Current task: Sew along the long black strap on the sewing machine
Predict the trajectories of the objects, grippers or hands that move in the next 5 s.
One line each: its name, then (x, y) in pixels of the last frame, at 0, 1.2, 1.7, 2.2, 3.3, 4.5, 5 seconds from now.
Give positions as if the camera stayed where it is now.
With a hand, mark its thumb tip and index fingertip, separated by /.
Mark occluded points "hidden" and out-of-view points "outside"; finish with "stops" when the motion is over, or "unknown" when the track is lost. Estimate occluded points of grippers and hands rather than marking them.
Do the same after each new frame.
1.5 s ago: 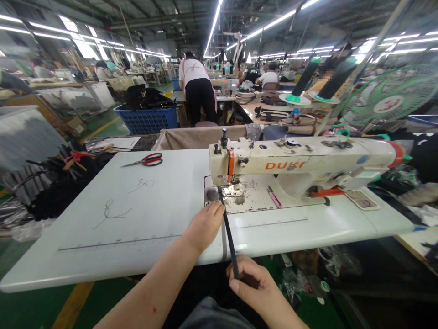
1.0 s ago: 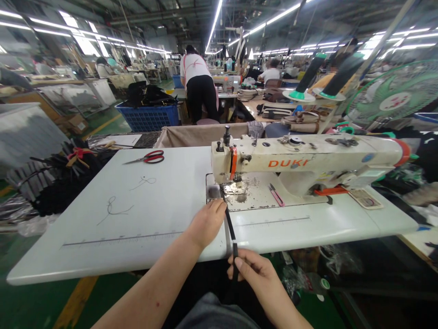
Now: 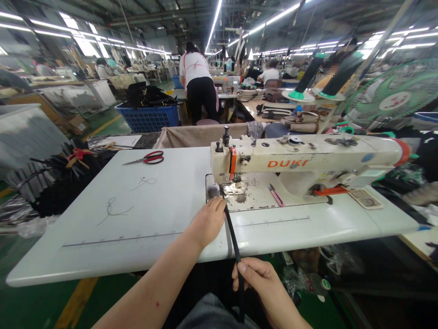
right hand: (236, 260)/(233, 280) (232, 257)/(230, 268) (233, 264)/(230, 281) (234, 261)/(232, 280) (234, 260)/(231, 275) (236, 262)/(234, 280) (232, 269)/(235, 277)

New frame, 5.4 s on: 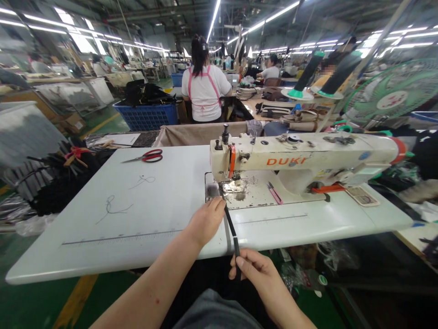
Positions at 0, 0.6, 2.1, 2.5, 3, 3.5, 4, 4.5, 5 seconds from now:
right hand: (234, 256)/(232, 267) (234, 261)/(231, 281) (233, 256)/(231, 267) (233, 260)/(231, 277) (236, 258)/(233, 276) (236, 262)/(234, 280) (233, 256)/(229, 260) (234, 261)/(231, 279) (235, 262)/(233, 281)

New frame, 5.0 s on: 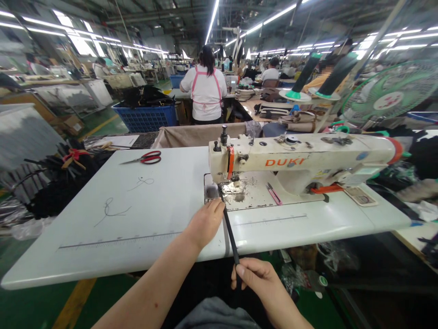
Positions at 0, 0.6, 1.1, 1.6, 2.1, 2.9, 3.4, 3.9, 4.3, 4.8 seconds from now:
right hand: (234, 264)/(233, 283) (235, 267)/(235, 281) (232, 259)/(228, 268) (234, 262)/(231, 278) (234, 263)/(233, 281) (232, 272)/(234, 279) (228, 255)/(228, 256) (228, 256)/(227, 247) (232, 262)/(228, 256) (228, 265)/(228, 270)

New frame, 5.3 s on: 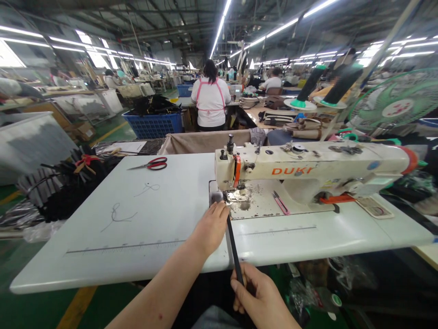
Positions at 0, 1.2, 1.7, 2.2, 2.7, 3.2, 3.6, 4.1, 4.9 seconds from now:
long black strap: (232, 240) (230, 244) (222, 234) (216, 257) (211, 214) (209, 228) (208, 242) (215, 244) (228, 240)
left hand: (224, 217)/(232, 210) (219, 219)/(232, 212) (214, 216)/(223, 214) (222, 220)/(224, 203) (210, 213)/(213, 211) unknown
right hand: (232, 281)/(233, 286) (226, 280)/(229, 292) (288, 224)/(290, 226) (287, 210)/(292, 214) (272, 223)/(277, 223) (279, 232)/(278, 233) (279, 226)/(276, 227) (276, 206)/(277, 199) (284, 205)/(286, 207)

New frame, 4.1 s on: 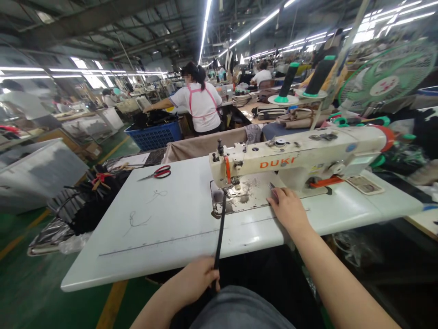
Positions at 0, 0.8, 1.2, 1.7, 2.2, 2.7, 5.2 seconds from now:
pink thread snips: (274, 191) (275, 191) (277, 193) (254, 199) (236, 194) (235, 194) (270, 201)
left hand: (217, 272)/(217, 281) (225, 222)/(225, 227) (222, 176)/(226, 170) (223, 170)/(226, 171) stops
right hand: (271, 196)/(273, 190) (279, 194)/(281, 196) (278, 196)/(280, 197) (254, 197)/(257, 199) (234, 195)/(239, 193) (233, 196)/(238, 193) unknown

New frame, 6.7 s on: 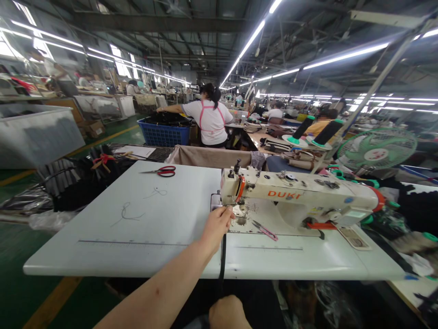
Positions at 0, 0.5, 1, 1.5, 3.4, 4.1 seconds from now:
left hand: (235, 202)/(233, 216) (234, 208)/(230, 219) (230, 203)/(227, 213) (234, 204)/(227, 211) (231, 204)/(231, 209) (232, 213)/(229, 221)
right hand: (215, 319)/(213, 320) (217, 322)/(213, 323) (214, 307)/(209, 311) (215, 288)/(213, 295) (242, 217)/(230, 206) (257, 244)/(254, 244)

